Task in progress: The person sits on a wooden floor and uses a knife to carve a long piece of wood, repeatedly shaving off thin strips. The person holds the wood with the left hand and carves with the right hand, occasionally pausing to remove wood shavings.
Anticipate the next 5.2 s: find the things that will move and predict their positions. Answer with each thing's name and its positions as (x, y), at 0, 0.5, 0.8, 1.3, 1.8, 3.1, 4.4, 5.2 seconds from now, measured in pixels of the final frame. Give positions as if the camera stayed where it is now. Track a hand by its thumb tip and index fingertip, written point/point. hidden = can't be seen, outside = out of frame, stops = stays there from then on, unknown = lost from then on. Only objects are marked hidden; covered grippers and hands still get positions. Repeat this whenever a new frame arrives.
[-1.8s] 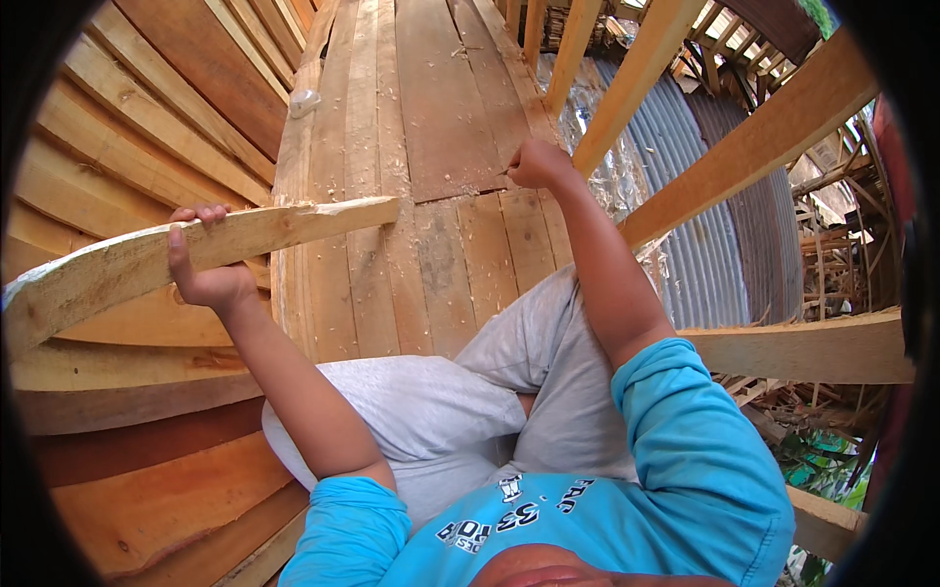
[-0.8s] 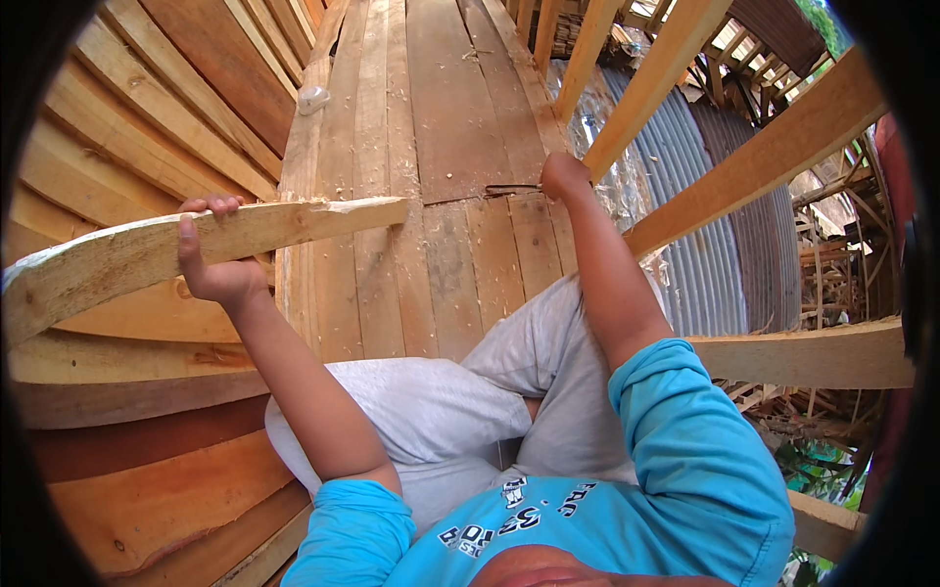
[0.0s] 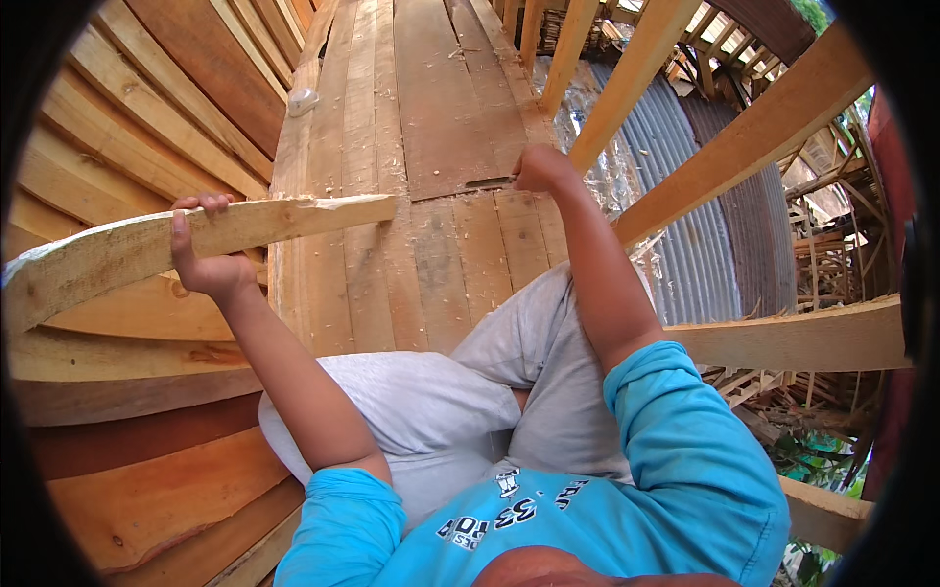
long pale wooden plank: (198, 233) (173, 219) (157, 217) (192, 214) (249, 218) (197, 252) (236, 246) (267, 262)
carving knife: (502, 181) (521, 186) (506, 190) (427, 163) (415, 167) (347, 191) (433, 220) (448, 119)
left hand: (177, 219)/(194, 200) (194, 195)/(203, 186) (202, 193)/(204, 188) (242, 175)/(245, 170) (237, 197)/(248, 183) (196, 227)/(214, 193) (201, 336)/(109, 216) (91, 391)/(111, 387)
right hand: (522, 186)/(523, 178) (540, 188)/(544, 185) (523, 194)/(525, 191) (452, 191)/(461, 181) (431, 199)/(435, 186) (366, 219)/(373, 214) (419, 153)/(406, 177) (436, 156)/(440, 158)

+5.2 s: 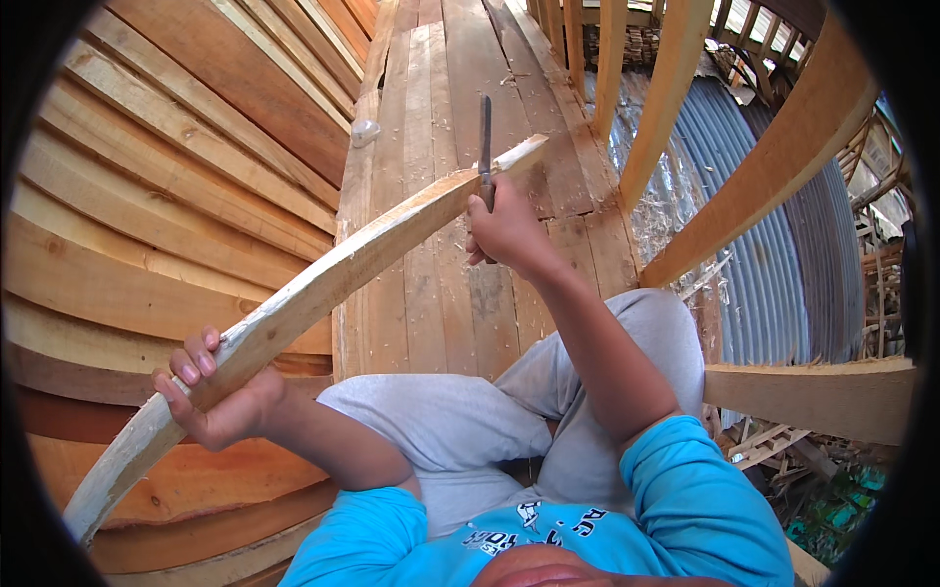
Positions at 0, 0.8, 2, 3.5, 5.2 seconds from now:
long pale wooden plank: (308, 298) (292, 285) (347, 284) (326, 287) (337, 276)
carving knife: (486, 156) (411, 190) (375, 225) (434, 171) (401, 184)
left hand: (156, 384)/(174, 383) (200, 338)/(201, 315) (294, 361)/(293, 335) (291, 342)/(286, 325) (330, 310)/(313, 301)
right hand: (476, 194)/(483, 194) (434, 216)/(447, 257) (455, 199)/(463, 239) (466, 187)/(469, 227) (447, 184)/(454, 223)

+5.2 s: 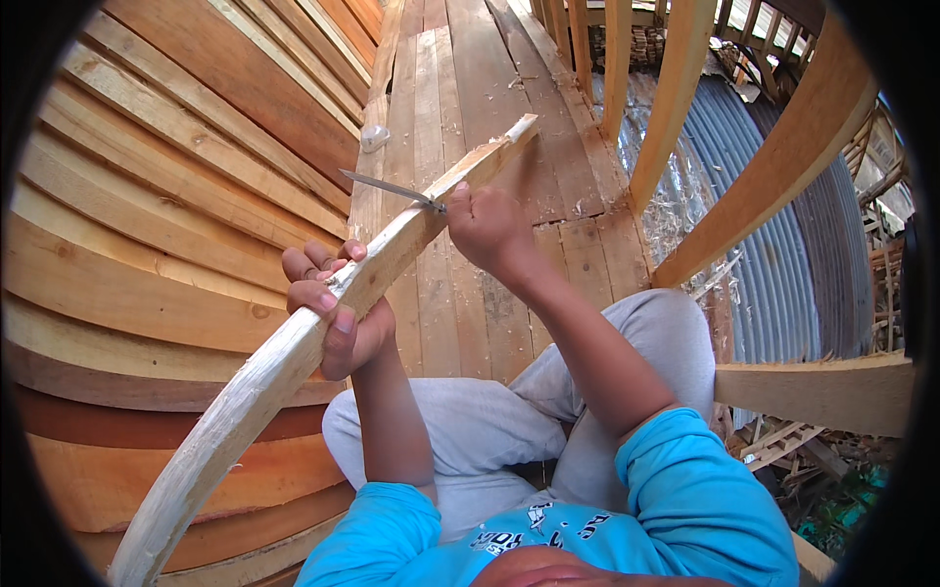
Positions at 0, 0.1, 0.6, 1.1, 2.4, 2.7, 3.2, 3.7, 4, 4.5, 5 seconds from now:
long pale wooden plank: (350, 285) (347, 284) (349, 284) (339, 291) (337, 292) (333, 294) (329, 291) (319, 300) (321, 297) (310, 296) (322, 293)
carving knife: (410, 194) (385, 224) (413, 189) (401, 196) (424, 179) (421, 182) (443, 182) (400, 212) (427, 187) (425, 201) (449, 179)
left hand: (344, 318)/(327, 309) (330, 320)/(314, 310) (326, 323)/(316, 305) (311, 331)/(299, 313) (317, 329)/(296, 311) (302, 335)/(285, 322) (300, 327)/(282, 313) (289, 338)/(269, 324) (288, 338)/(270, 324) (277, 327)/(257, 315) (292, 336)/(270, 321)
right hand: (455, 192)/(462, 230) (434, 220)/(450, 258) (466, 185)/(473, 224) (440, 208)/(457, 245) (475, 189)/(476, 229) (461, 192)/(473, 233) (486, 180)/(489, 218) (452, 204)/(466, 244) (476, 188)/(481, 226) (459, 210)/(468, 246) (484, 184)/(491, 221)

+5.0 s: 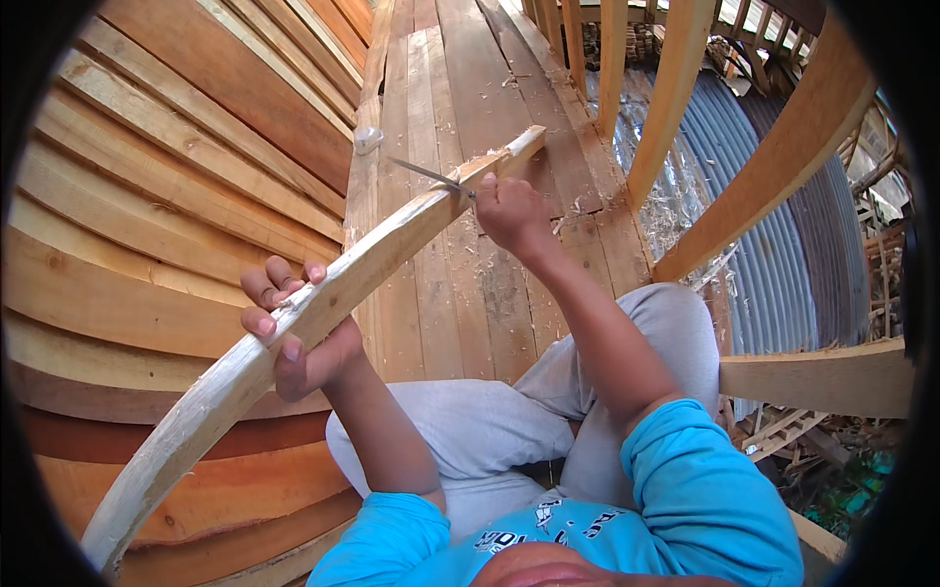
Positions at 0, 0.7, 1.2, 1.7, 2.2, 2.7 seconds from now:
carving knife: (445, 181) (467, 171) (402, 213) (435, 185) (486, 177) (383, 232)
left hand: (294, 349)/(270, 333) (292, 352)/(264, 343) (299, 367)/(276, 364) (291, 366)/(266, 355) (298, 364)/(277, 351) (299, 355)/(278, 346)
right hand: (482, 184)/(489, 222) (504, 178)/(505, 214) (448, 210)/(463, 247) (473, 195)/(479, 235) (511, 178)/(507, 216) (433, 226)/(448, 272)

